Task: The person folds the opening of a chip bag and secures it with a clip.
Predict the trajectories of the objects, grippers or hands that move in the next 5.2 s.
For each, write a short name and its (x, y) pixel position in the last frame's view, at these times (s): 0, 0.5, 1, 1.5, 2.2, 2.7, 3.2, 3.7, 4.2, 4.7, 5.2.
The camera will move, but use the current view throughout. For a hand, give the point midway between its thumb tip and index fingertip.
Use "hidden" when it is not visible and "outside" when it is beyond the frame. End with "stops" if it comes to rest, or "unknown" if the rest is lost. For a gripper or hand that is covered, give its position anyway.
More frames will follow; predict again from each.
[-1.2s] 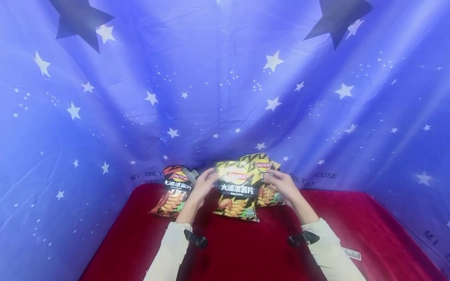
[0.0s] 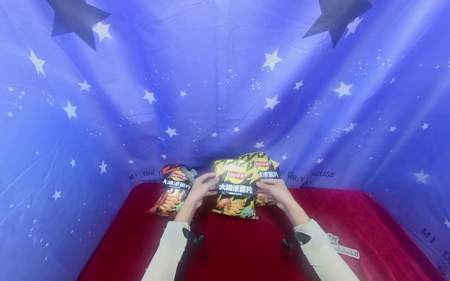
yellow and black chip bag: (236, 189) (236, 184) (237, 198) stops
left hand: (223, 177) (222, 172) (222, 187) (220, 196) (222, 194) (231, 173) (255, 179) (254, 182) (254, 181) (252, 179) (249, 178)
right hand: (263, 184) (266, 180) (269, 194) (268, 202) (267, 199) (265, 197) (262, 194) (260, 193) (258, 189) stops

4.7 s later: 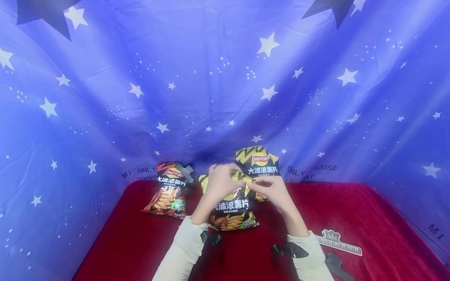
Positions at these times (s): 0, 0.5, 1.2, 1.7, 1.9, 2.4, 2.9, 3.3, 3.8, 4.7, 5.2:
left hand: (249, 176) (246, 176) (242, 175) (241, 175) (241, 175) (245, 175) (247, 178) (244, 181) (241, 179) (238, 177) (240, 181)

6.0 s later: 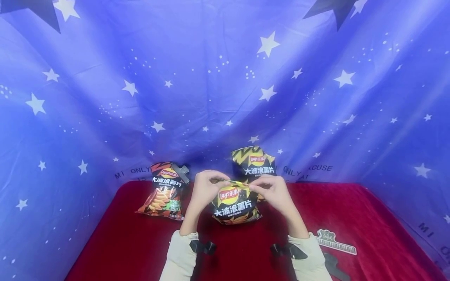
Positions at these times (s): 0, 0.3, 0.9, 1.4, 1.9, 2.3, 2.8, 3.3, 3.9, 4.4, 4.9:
silver ruler clip: (333, 244) (333, 244) (333, 244) (333, 244) (333, 244) (333, 244) (326, 249) (326, 249) (325, 248) (311, 211) (289, 181)
right hand: (255, 187) (256, 187) (262, 186) (293, 200) (323, 218) (333, 231) (336, 238) (338, 238) (338, 237) (323, 204) (303, 174)

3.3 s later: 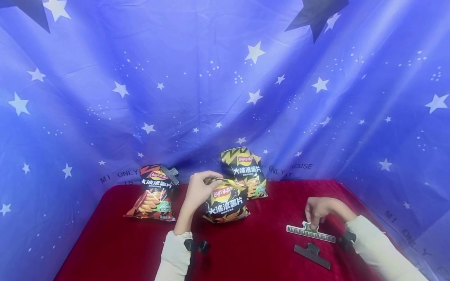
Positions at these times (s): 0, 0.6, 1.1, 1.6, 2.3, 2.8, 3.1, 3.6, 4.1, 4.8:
silver ruler clip: (310, 232) (310, 231) (297, 198) (278, 172) (260, 166) (259, 168) (256, 171) (253, 173) (247, 175) (242, 176)
right hand: (319, 228) (319, 227) (305, 197) (288, 171) (270, 169) (268, 171) (263, 174) (258, 176) (254, 177) (249, 178)

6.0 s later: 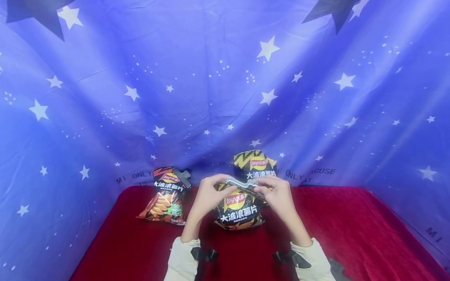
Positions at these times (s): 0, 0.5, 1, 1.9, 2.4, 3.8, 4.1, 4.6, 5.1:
yellow and black chip bag: (238, 208) (238, 207) (238, 207) (238, 206) (237, 202) (208, 196) stops
silver ruler clip: (245, 187) (244, 185) (246, 185) (247, 184) (244, 180) (217, 176) (214, 178) (210, 179) (214, 182)
left hand: (242, 185) (241, 183) (240, 181) (224, 182) (220, 191) (195, 174) (194, 178) stops
right hand: (260, 185) (263, 189) (265, 194) (266, 194) (266, 190) (236, 183) (234, 184) (232, 187) (230, 189)

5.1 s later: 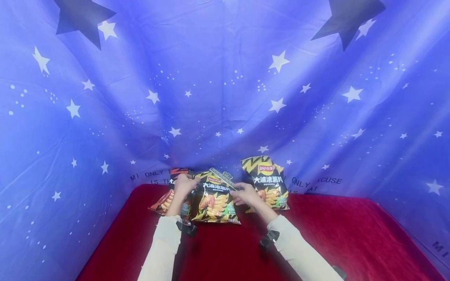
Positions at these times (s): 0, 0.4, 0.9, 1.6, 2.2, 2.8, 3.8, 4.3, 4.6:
yellow and black chip bag: (266, 183) (266, 183) (266, 183) (266, 183) (266, 183) (265, 184) (265, 183) (262, 201) (262, 203)
left hand: (200, 179) (204, 178) (205, 169) (229, 158) (246, 169) (256, 175) (252, 177) (245, 192) (243, 198)
right hand: (237, 191) (236, 194) (239, 187) (285, 155) (294, 173) (285, 178) (294, 180) (292, 199) (292, 202)

